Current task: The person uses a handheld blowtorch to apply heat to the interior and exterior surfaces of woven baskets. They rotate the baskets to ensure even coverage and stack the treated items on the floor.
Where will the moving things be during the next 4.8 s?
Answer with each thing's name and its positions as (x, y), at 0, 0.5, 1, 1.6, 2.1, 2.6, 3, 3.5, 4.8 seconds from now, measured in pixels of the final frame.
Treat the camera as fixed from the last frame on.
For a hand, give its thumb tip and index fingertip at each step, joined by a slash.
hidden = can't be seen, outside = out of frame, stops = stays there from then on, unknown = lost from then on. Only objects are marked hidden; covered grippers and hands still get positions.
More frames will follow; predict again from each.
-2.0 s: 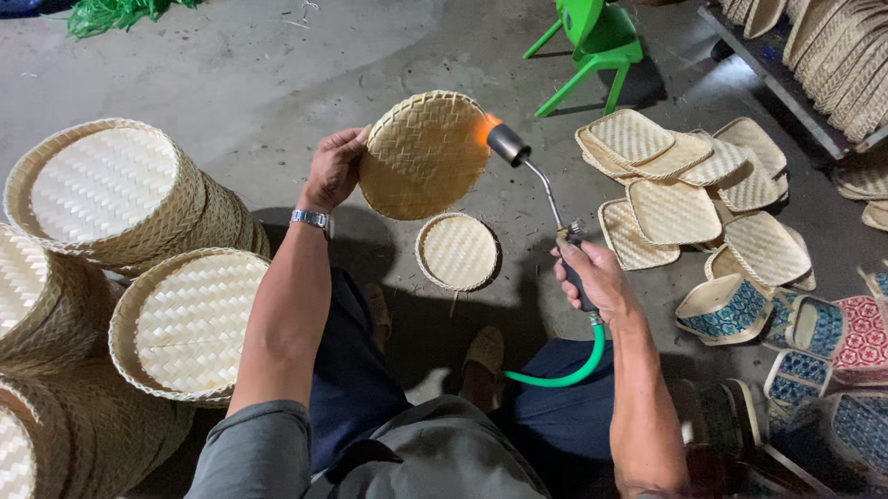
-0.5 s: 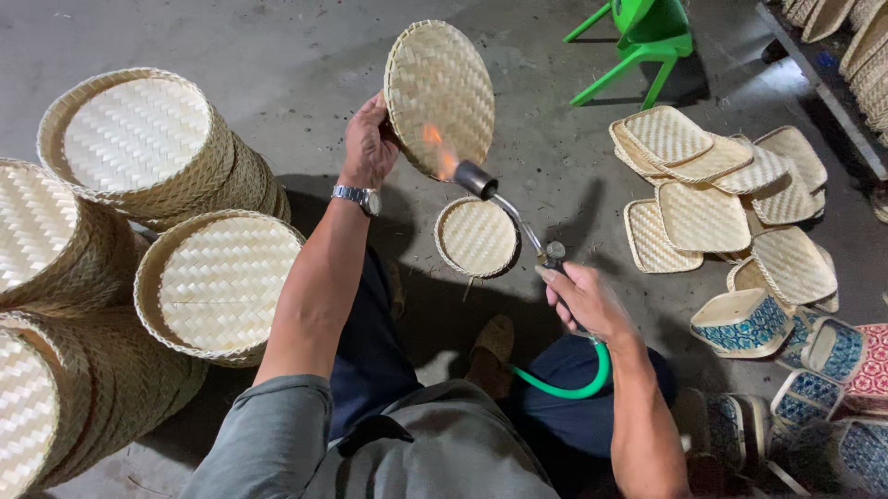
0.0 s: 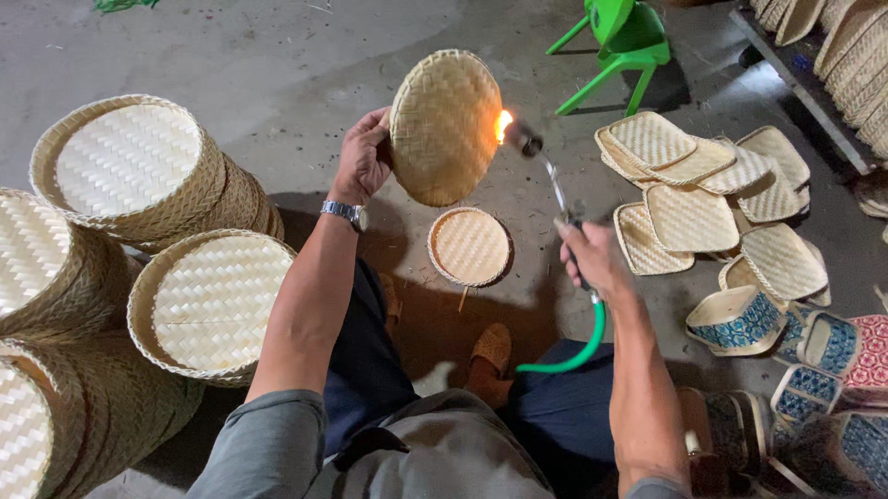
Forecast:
blowtorch with green hose: (563, 205) (559, 200) (541, 202) (563, 195) (585, 203) (580, 190) (573, 189) (570, 210) (548, 231)
round woven bamboo basket: (445, 128) (361, 79) (199, 261) (191, 290) (183, 320) stops
round woven bamboo basket: (468, 247) (468, 247) (468, 247) (468, 247) (468, 247) (468, 247) (462, 242) (453, 175) (422, 108)
left hand: (385, 116)/(395, 110) (340, 160)/(331, 138) (253, 337)/(247, 310) (250, 319)/(241, 294) (475, 192)/(470, 180) (434, 296)/(430, 266) (435, 265)/(426, 270) (428, 211)/(426, 214) (365, 139)/(353, 148)
right hand: (561, 225)/(564, 249) (555, 234)/(558, 244) (541, 230)/(540, 240) (560, 224)/(560, 235) (572, 233)/(574, 249) (564, 224)/(564, 232) (556, 220)/(559, 234) (560, 240)/(566, 257) (542, 264)/(553, 279)

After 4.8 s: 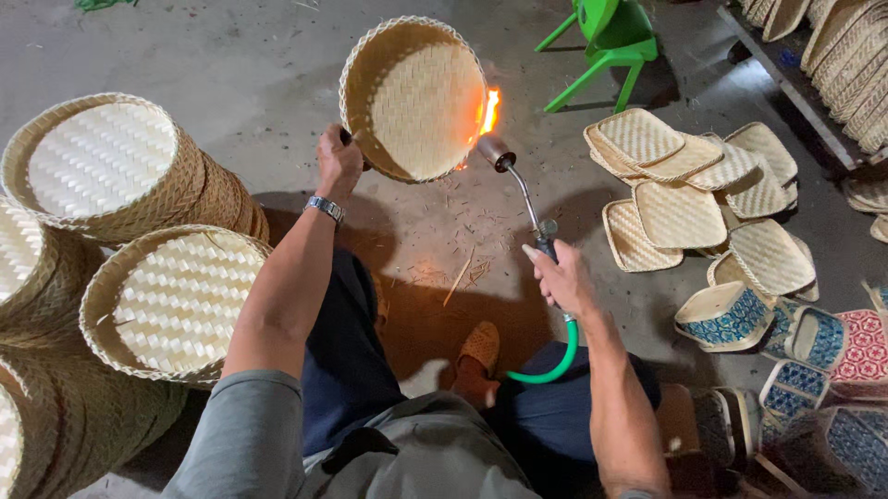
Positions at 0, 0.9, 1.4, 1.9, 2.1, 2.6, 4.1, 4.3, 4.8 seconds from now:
blowtorch with green hose: (534, 219) (539, 221) (545, 203) (542, 205) (543, 207) (533, 199) (521, 234) (515, 201) (577, 189)
round woven bamboo basket: (413, 100) (412, 112) (418, 129) (422, 150) (423, 155) (425, 162) (436, 134) (442, 133) (484, 128)
left hand: (358, 131)/(347, 139) (353, 145)/(349, 149) (354, 158)/(354, 148) (362, 154)/(361, 149) (359, 158)/(362, 143) (366, 159)/(369, 150) (375, 148)/(371, 147) (388, 147)/(382, 155) (417, 170)/(423, 171)
right hand: (528, 251)/(540, 266) (534, 254)/(544, 269) (540, 238)/(551, 256) (539, 238)/(550, 256) (539, 235)/(550, 254) (532, 229)/(540, 248) (512, 264)/(515, 279) (502, 235)/(506, 252) (539, 211)/(544, 224)

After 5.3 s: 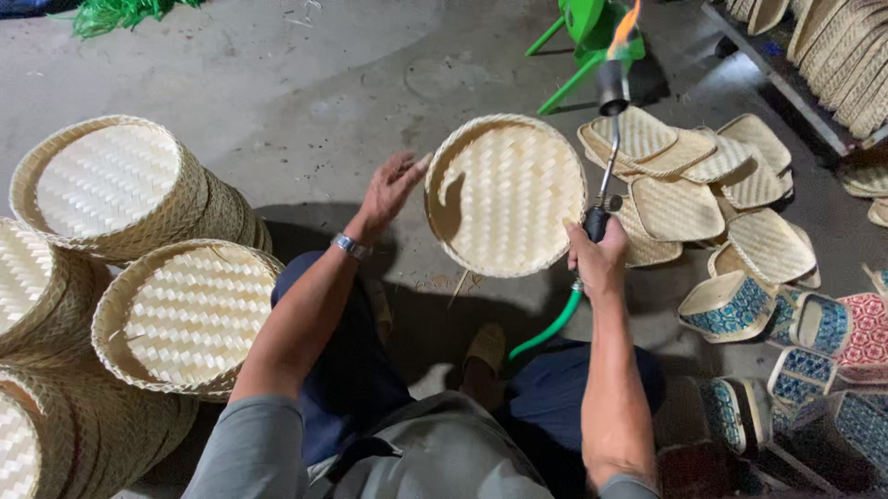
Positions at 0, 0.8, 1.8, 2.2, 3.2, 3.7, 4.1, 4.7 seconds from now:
blowtorch with green hose: (604, 187) (531, 217) (496, 244) (516, 242) (528, 228) (531, 236) (541, 229) (556, 215)
round woven bamboo basket: (505, 195) (483, 178) (441, 127) (417, 101) (413, 103) (412, 104) (417, 115) (427, 133)
left hand: (423, 168)/(415, 150) (414, 165)/(428, 164) (384, 156)/(384, 146) (364, 141)/(362, 132) (361, 146)/(358, 135) (359, 147)/(356, 139) (358, 148)/(358, 144) (366, 150)/(368, 146)
right hand: (568, 225)/(583, 229) (534, 260)/(540, 275) (500, 280)/(510, 294) (510, 277)/(521, 294) (526, 263)/(533, 278) (530, 270)/(531, 283) (540, 261)/(546, 277) (554, 245)/(562, 263)

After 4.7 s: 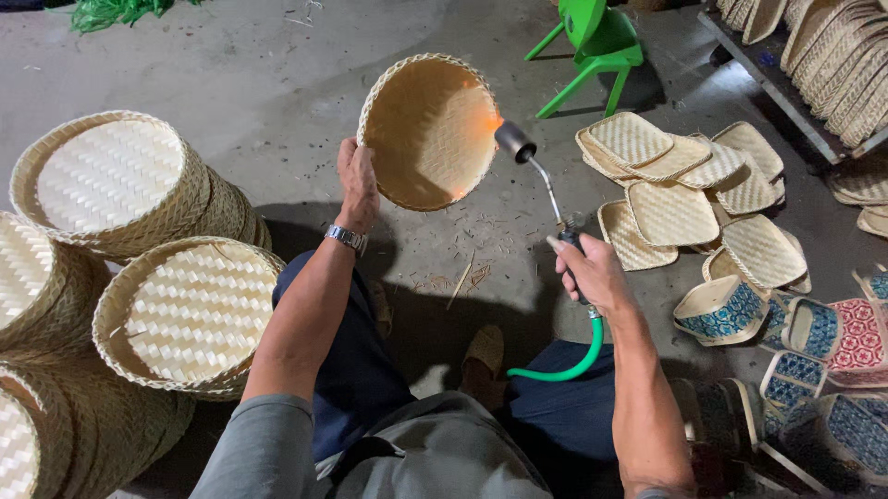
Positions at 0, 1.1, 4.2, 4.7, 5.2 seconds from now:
blowtorch with green hose: (558, 213) (507, 235) hidden hidden (525, 212)
round woven bamboo basket: (429, 132) (447, 150) (442, 147) (414, 126) (414, 139)
left hand: (368, 148)/(370, 144) (390, 155)/(391, 152) (416, 140)/(423, 141) (394, 121)/(395, 120) (386, 140)/(389, 139)
right hand: (556, 243)/(563, 261) (508, 265)/(518, 282) unknown

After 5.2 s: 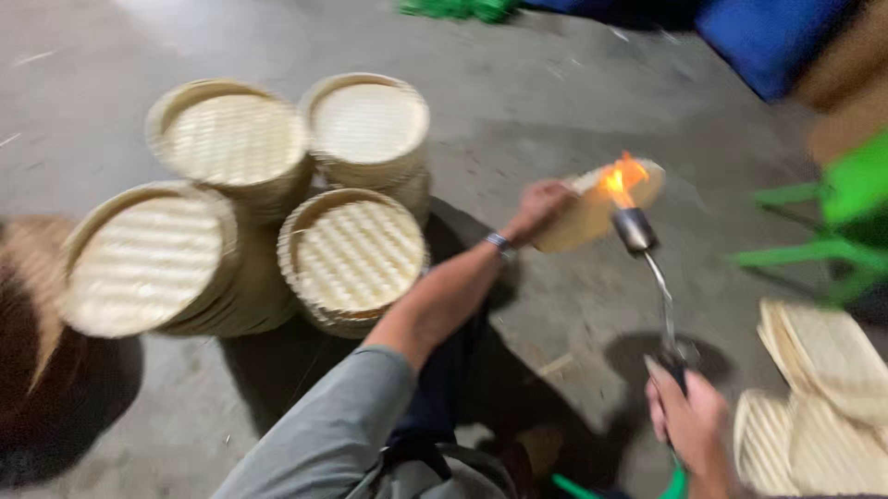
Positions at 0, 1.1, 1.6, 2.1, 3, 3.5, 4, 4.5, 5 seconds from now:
blowtorch with green hose: (669, 326) (651, 315) (653, 302) (641, 308) (619, 317) (657, 322) (663, 336) (708, 359) (739, 365)
round woven bamboo basket: (597, 205) (615, 197) (613, 192) (613, 178) (571, 143) (582, 138) (594, 145) (603, 179) (605, 205)
left hand: (572, 193)/(575, 194) (541, 173)/(551, 177) (557, 182)/(561, 186) (556, 173)/(565, 176) (510, 158)/(524, 151) (506, 152)/(521, 143) (514, 149)/(531, 141) (529, 160)/(545, 156) (540, 165)/(548, 167)
right hand: (652, 361)/(652, 386) (647, 352)/(640, 363) (633, 347)/(629, 368) unknown

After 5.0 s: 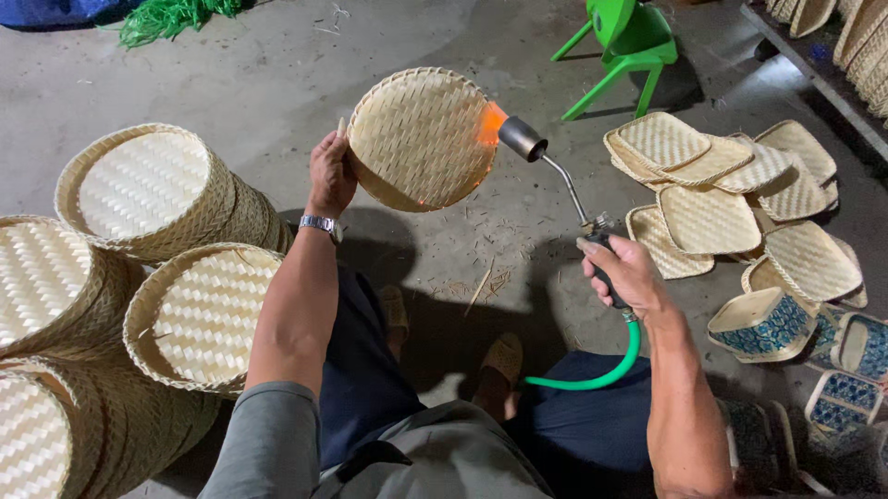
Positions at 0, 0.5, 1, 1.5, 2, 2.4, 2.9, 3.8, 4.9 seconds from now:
blowtorch with green hose: (580, 211) (567, 214) (519, 256) (540, 212) (500, 218) (495, 224) (495, 230) (534, 222) (573, 200)
round woven bamboo basket: (422, 139) (421, 150) (423, 147) (428, 157) (433, 152) (400, 124) (416, 131) (399, 128) (368, 87)
left hand: (342, 135)/(352, 133) (348, 133)/(356, 135) (352, 132)/(361, 136) (370, 140)/(376, 148) (380, 147)/(390, 147) (348, 133)/(359, 122) (354, 131)/(365, 125) (418, 183)/(425, 178) (386, 183)/(385, 174)
right hand: (584, 248)/(587, 265) (572, 250)/(575, 269) (528, 286)/(534, 302) (547, 247)/(554, 267) (512, 253)/(521, 273) (506, 265)/(520, 283) (510, 263)/(524, 284) (543, 255)/(556, 276) (568, 240)/(573, 260)

